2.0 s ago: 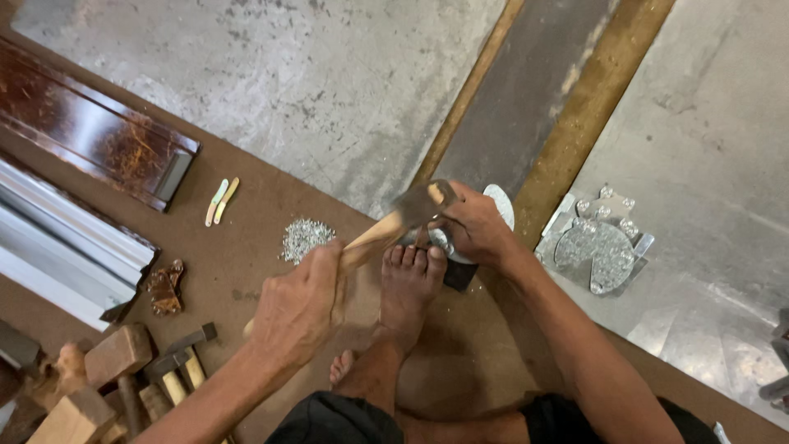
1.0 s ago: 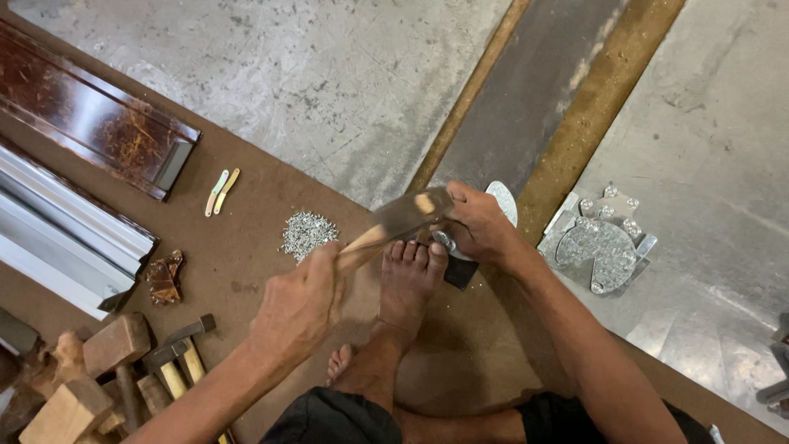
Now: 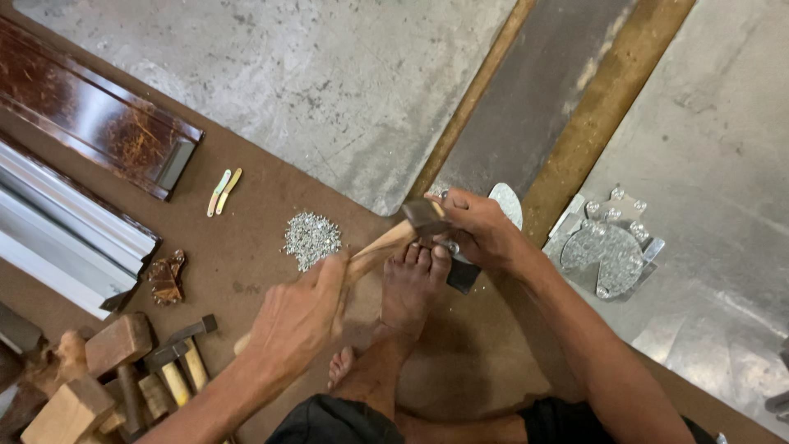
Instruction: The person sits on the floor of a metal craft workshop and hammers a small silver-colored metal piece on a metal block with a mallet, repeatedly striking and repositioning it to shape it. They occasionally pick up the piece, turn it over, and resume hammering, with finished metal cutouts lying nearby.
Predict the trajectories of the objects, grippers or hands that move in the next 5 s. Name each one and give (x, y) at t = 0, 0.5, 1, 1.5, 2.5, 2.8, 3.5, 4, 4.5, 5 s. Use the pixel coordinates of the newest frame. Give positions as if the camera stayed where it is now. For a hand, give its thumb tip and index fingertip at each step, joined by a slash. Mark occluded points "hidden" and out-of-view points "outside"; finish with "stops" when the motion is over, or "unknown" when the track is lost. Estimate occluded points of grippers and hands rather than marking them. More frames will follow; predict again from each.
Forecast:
wooden-handled steel hammer: (375, 250) (372, 250) (370, 250) (372, 227) (389, 220) (389, 223) (384, 230) (384, 237) (378, 247) (373, 266)
dark steel punch: hidden hidden hidden (457, 185) hidden hidden (448, 207) hidden hidden hidden
left hand: (343, 297)/(338, 268) (340, 293)/(336, 265) (337, 295)/(333, 271) (343, 274)/(336, 236) (345, 270)/(349, 243) (348, 281)/(354, 235) (346, 276)/(346, 236) (340, 277)/(341, 237) (345, 276)/(337, 242) (347, 282)/(339, 248)
right hand: (444, 231)/(437, 221) (448, 233)/(438, 227) (447, 238)/(440, 234) (460, 188)/(462, 182) (449, 203)/(448, 192) (446, 205)/(443, 193) (450, 212)/(446, 202) (454, 214)/(446, 207) (452, 222)/(444, 209) (446, 222)/(439, 213)

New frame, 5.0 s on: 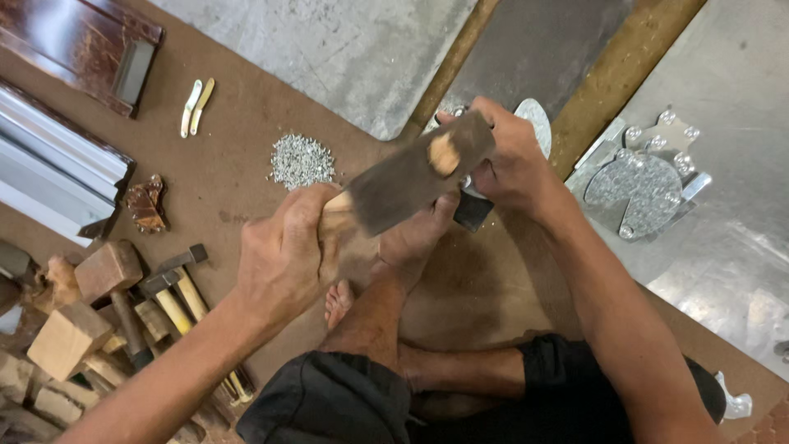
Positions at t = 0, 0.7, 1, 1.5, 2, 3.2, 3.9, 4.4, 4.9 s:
wooden-handled steel hammer: (370, 197) (366, 186) (373, 196) (378, 194) (342, 188) hidden (367, 200) (352, 158) (405, 135)
dark steel punch: hidden hidden hidden hidden (540, 70) (577, 85) (487, 98) (463, 104) (461, 109)
notched silver metal disc: (528, 127) (528, 127) (528, 127) (528, 127) (528, 127) (481, 152) (476, 162) stops
left hand: (341, 215)/(330, 176) (333, 213)/(324, 175) (336, 229)/(336, 188) (336, 232)/(335, 201) (346, 221)/(334, 204) (427, 169)/(455, 139) (361, 232)/(353, 200) (338, 214)/(318, 172) (347, 184)/(364, 134)
right hand: (456, 146)/(449, 136) (456, 152)/(446, 133) (462, 162)/(456, 139) (463, 167)/(435, 134) (526, 80)/(531, 78) (533, 76)/(573, 93) (500, 100)/(480, 98) (454, 108)/(455, 106) (456, 111)/(467, 108)

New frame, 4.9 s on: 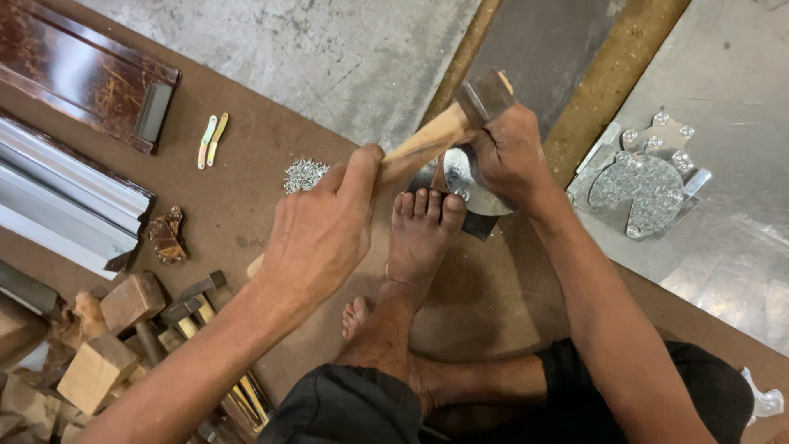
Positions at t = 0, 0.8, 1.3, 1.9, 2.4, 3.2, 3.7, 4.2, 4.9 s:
wooden-handled steel hammer: (409, 153) (398, 153) (393, 164) (389, 173) (384, 178) (372, 200) (365, 206) (364, 213) (366, 217)
dark steel punch: (461, 125) (458, 133) hidden hidden (450, 153) hidden hidden hidden hidden
left hand: (357, 203)/(371, 155) (356, 215)/(358, 161) (356, 207)/(350, 155) (349, 233)/(352, 183) (346, 237)/(347, 189) (349, 235)/(344, 183) (346, 230)/(334, 190) (343, 246)/(335, 196) (338, 263)/(332, 216)
right hand: (456, 128)/(467, 124) (449, 136)/(463, 133) (450, 137)/(450, 130) (447, 148)/(447, 141) (442, 159)/(451, 142) (446, 159)/(439, 137) (442, 173)/(440, 154) (449, 173)/(438, 163) (455, 173)/(445, 171)

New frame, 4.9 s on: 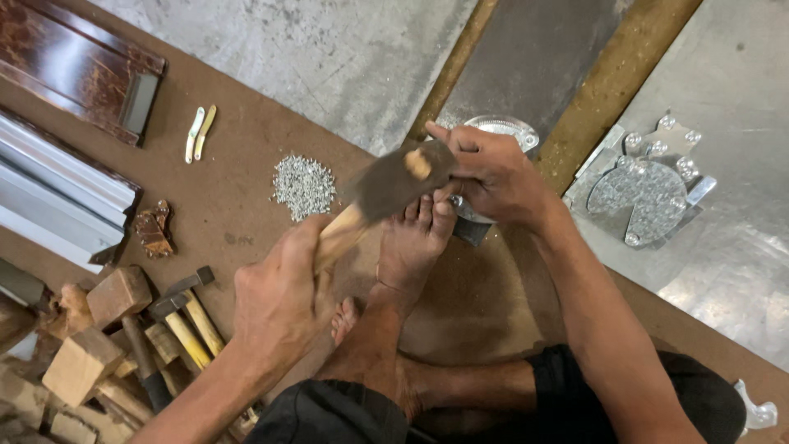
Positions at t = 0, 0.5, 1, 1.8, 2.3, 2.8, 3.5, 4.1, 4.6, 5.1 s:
wooden-handled steel hammer: (355, 217) (343, 214) (357, 172) (385, 146) (378, 154) (368, 172) (364, 185) (377, 183) (370, 188) (356, 201)
dark steel punch: hidden (439, 183) (478, 115) (466, 121) (462, 129) (459, 137) (455, 145) (451, 152) (447, 157) hidden
left hand: (326, 263)/(320, 216) (318, 269)/(314, 215) (344, 237)/(321, 179) (345, 205)/(352, 143) (347, 215)/(351, 155) (350, 208)/(340, 155) (348, 222)/(337, 172) (349, 241)/(347, 195) (346, 242)/(337, 196) (340, 243)/(330, 197)
right hand: (450, 173)/(438, 171) (441, 185)/(448, 177) (475, 121)/(471, 119) (454, 129)/(461, 116) (456, 136)/(454, 122) (454, 142)/(452, 132) (454, 143)/(447, 135) (444, 159)/(451, 147) (440, 166)/(463, 153) (446, 167)/(442, 153)

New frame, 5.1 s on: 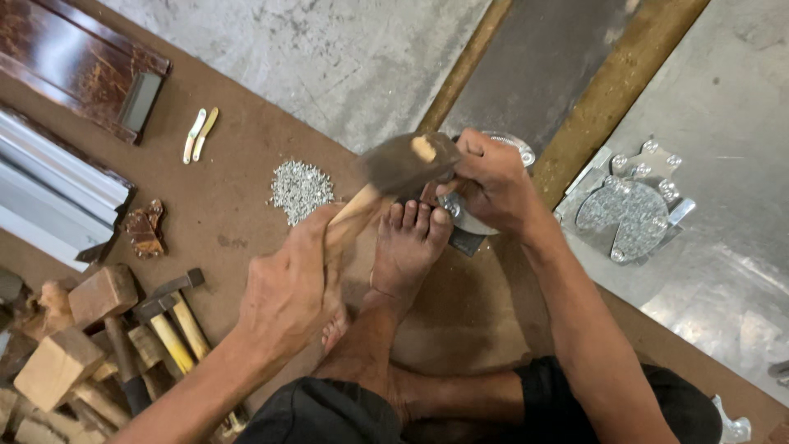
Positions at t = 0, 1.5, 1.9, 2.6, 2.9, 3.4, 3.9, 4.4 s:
wooden-handled steel hammer: (360, 207) (348, 238) (331, 278) (286, 351) (286, 351) (286, 351) (286, 351) (332, 281)
dark steel punch: hidden hidden (554, 101) (556, 148) (544, 151) (554, 151) (511, 123) (465, 127)
notched silver metal disc: (483, 183) (483, 183) (483, 183) (489, 157) (481, 157) (478, 163) (461, 174) (479, 174)
left hand: (338, 249)/(330, 203) (334, 277)/(310, 243) (433, 212)/(438, 197) (436, 177)/(444, 132) (433, 171)/(436, 134) (421, 190)/(440, 162) (433, 193)/(442, 161) (446, 209)/(447, 196)
right hand: (442, 179)/(440, 166) (447, 193)/(438, 184) (542, 105)/(524, 105) (509, 147)/(539, 146) (499, 149)/(528, 149) (523, 141)/(558, 156) (524, 124)/(510, 114) (456, 131)/(455, 133)

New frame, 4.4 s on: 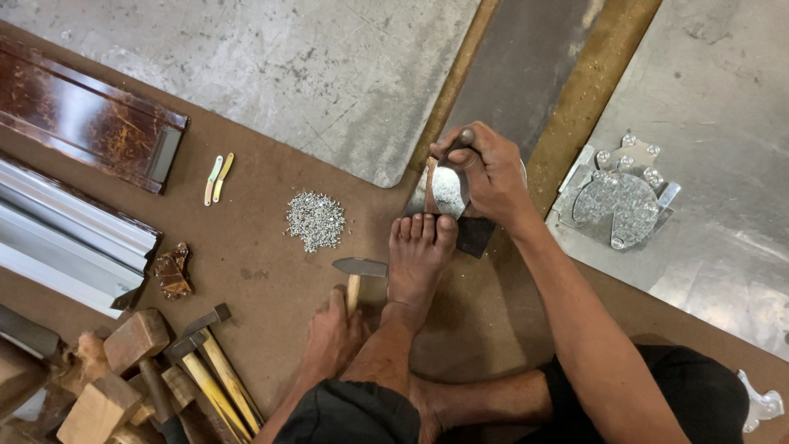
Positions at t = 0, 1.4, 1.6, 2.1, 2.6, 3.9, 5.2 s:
wooden-handled steel hammer: (353, 296) (394, 186) (393, 188) (391, 187) (390, 194) (384, 214) (389, 242)
dark steel punch: (457, 144) hidden hidden (438, 168) (440, 175) hidden hidden
left hand: (450, 222)/(449, 209) (362, 227)/(370, 185) (361, 228)/(369, 187) (358, 231)/(364, 193) (357, 240)/(363, 196) (374, 252)/(353, 236) (377, 267)/(359, 243)
right hand: (449, 148)/(449, 150) (441, 164)/(436, 149) (441, 168)/(439, 156) (440, 174)/(437, 167) (440, 175)/(432, 164) (437, 184)/(440, 172) (436, 188)/(427, 181)

